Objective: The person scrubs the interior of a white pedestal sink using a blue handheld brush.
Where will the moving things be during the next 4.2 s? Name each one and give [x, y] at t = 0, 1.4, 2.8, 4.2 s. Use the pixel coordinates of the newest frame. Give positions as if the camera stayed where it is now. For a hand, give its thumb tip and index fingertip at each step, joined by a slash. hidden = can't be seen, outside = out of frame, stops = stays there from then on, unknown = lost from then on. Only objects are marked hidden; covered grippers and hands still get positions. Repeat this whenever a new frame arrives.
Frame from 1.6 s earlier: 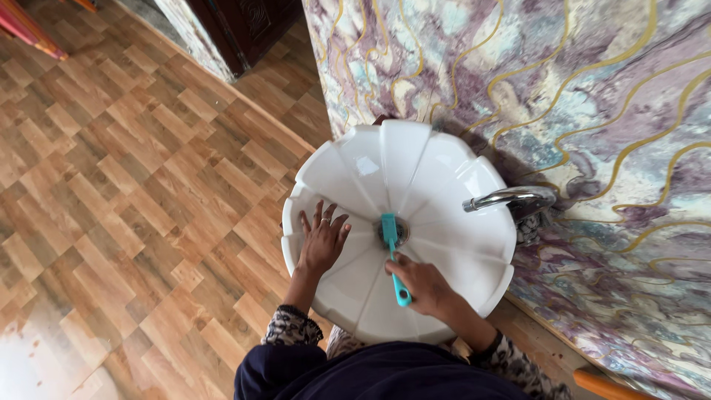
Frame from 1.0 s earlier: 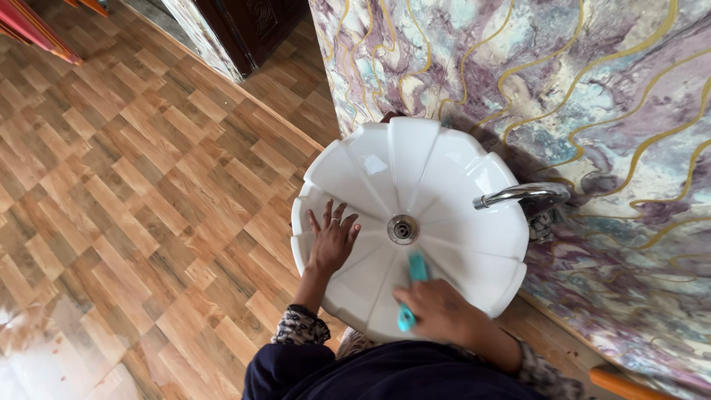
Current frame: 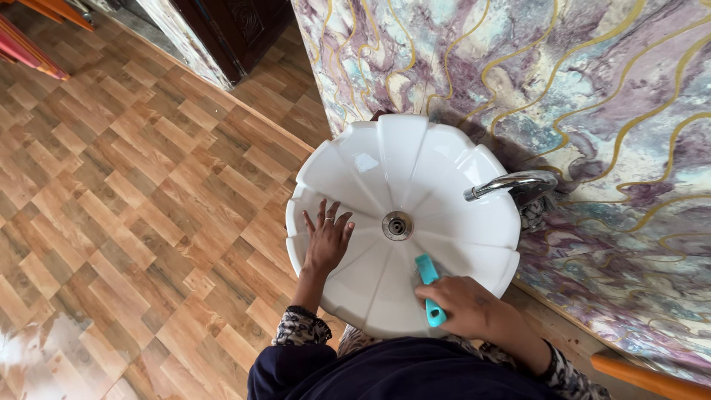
turquoise scrub brush: [430, 290] [375, 297] [396, 211] [410, 247]
right hand: [440, 317]/[438, 308] [398, 320]/[377, 304] [407, 248]/[396, 234] [438, 276]/[424, 266]

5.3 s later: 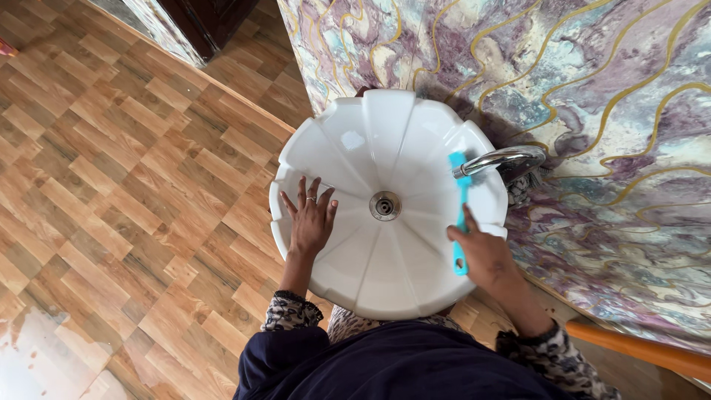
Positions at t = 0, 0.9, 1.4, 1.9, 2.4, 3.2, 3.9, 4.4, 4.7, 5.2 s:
turquoise scrub brush: [462, 212] [434, 231] [439, 245] [392, 261] [370, 264] [359, 222] [345, 269] [361, 244] [341, 283] [336, 275]
left hand: [334, 200]/[331, 190] [332, 201]/[330, 190] [334, 204]/[332, 192] [335, 204]/[335, 194] [341, 208]/[341, 196] [344, 216]/[339, 202] [342, 216]/[338, 203] [336, 215]/[333, 202] [334, 212]/[331, 199] [303, 209]/[289, 177]
right hand: [453, 249]/[449, 237] [423, 263]/[421, 247] [433, 267]/[426, 253] [394, 274]/[388, 265] [380, 278]/[371, 272] [358, 258]/[351, 236] [348, 292]/[345, 274] [361, 268]/[356, 255] [355, 302]/[341, 294] [347, 298]/[332, 287]

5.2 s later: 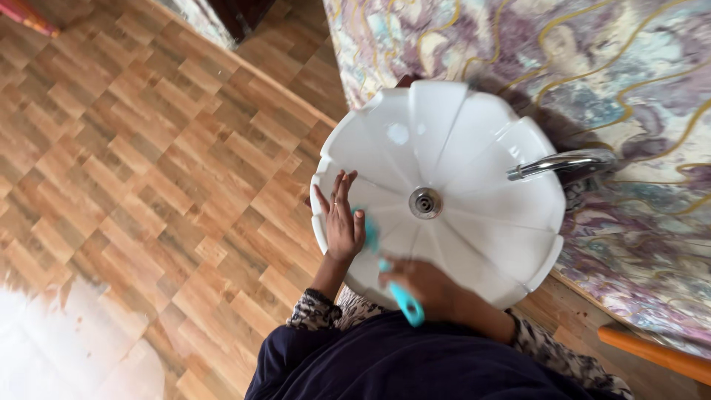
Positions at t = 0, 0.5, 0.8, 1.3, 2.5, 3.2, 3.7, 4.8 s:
turquoise scrub brush: [388, 272] [385, 221] [351, 228] [358, 198] [391, 196] [395, 219] [363, 248] [394, 255]
left hand: [361, 206]/[346, 173] [329, 197]/[324, 163] [341, 173]/[349, 148] [353, 174]/[355, 146] [354, 168]/[360, 148] [356, 168]/[364, 151] [358, 169]/[365, 154] [365, 171]/[371, 157]
right hand: [399, 296]/[384, 284] [393, 259]/[385, 241] [353, 251]/[345, 247] [358, 220]/[353, 201] [404, 233]/[392, 211] [411, 262]/[394, 236] [373, 295]/[369, 258] [399, 286]/[387, 255]

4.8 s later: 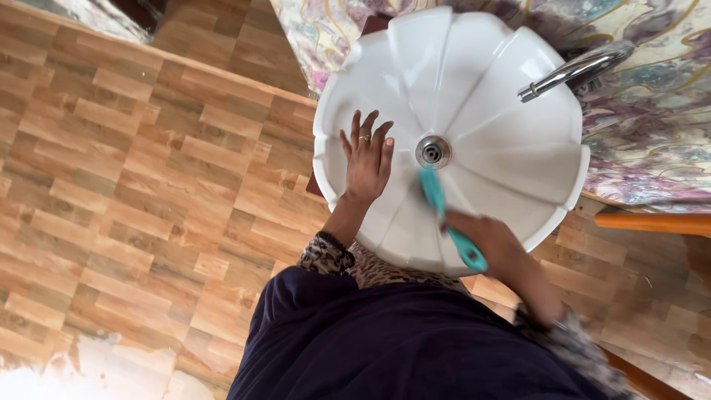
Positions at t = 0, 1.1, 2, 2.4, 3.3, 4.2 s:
turquoise scrub brush: [448, 220] [465, 201] [437, 166] [452, 178] [457, 174] [432, 190]
right hand: [463, 250]/[441, 222] [475, 223]/[459, 204] [449, 191]/[435, 174] [468, 188]/[454, 178] [482, 198]/[464, 184] [440, 219]/[429, 200]

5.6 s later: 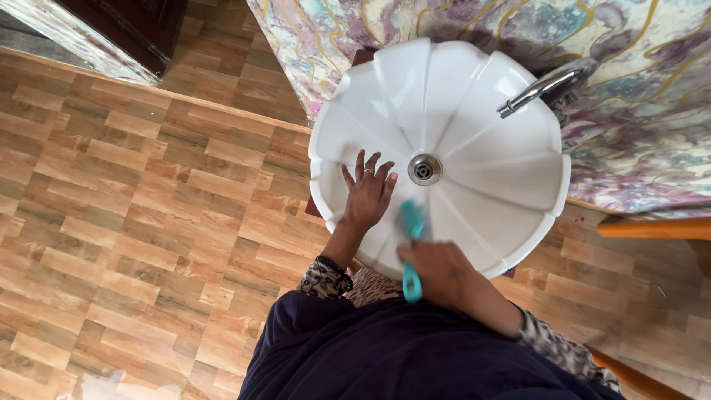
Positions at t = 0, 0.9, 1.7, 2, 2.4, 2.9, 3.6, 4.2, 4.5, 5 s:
turquoise scrub brush: [412, 250] [431, 253] [415, 233] [426, 222] [429, 227] [418, 204] [427, 216] [433, 243] [426, 221] [422, 220]
left hand: [393, 178]/[390, 167] [391, 179]/[388, 168] [390, 181]/[386, 169] [393, 185]/[389, 173] [400, 195]/[400, 176] [445, 232]/[436, 203] [436, 242]/[439, 222] [441, 264]/[445, 241] [436, 249]/[439, 230] [434, 247]/[440, 231]
right hand: [415, 276]/[413, 261] [444, 282]/[427, 261] [419, 258]/[410, 244] [430, 246]/[418, 229] [438, 250]/[424, 234] [414, 225]/[420, 210] [415, 252]/[409, 233] [427, 280]/[408, 258] [415, 248]/[406, 231] [410, 247]/[399, 225]

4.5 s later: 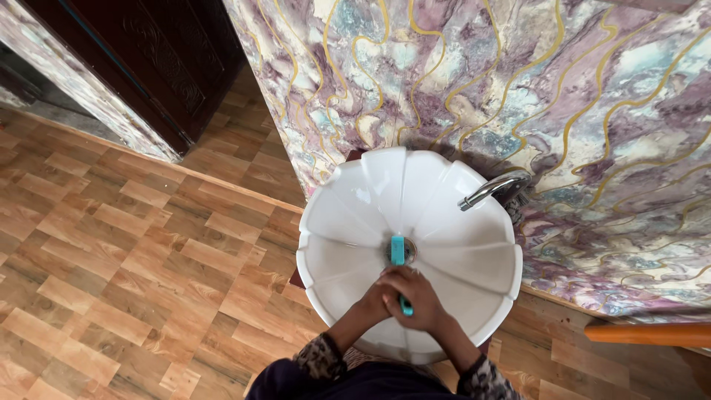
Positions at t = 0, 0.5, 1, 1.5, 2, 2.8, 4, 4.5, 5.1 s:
turquoise scrub brush: [401, 276] [396, 274] [374, 237] [379, 235] [372, 227] [397, 221] [406, 289] [398, 297] [392, 282]
left hand: [410, 306]/[415, 288] [407, 303]/[414, 288] [390, 274]/[394, 259] [390, 258]/[392, 248] [382, 253]/[388, 235] [401, 282]/[412, 266] [414, 316]/[420, 302] [407, 318]/[414, 295] [407, 310]/[409, 297]
right hand: [386, 297]/[379, 280] [382, 295]/[374, 275] [386, 283]/[376, 259] [376, 276]/[366, 243] [373, 266]/[360, 239] [387, 258]/[382, 236] [399, 322]/[392, 284] [386, 309]/[381, 285] [387, 304]/[377, 277]

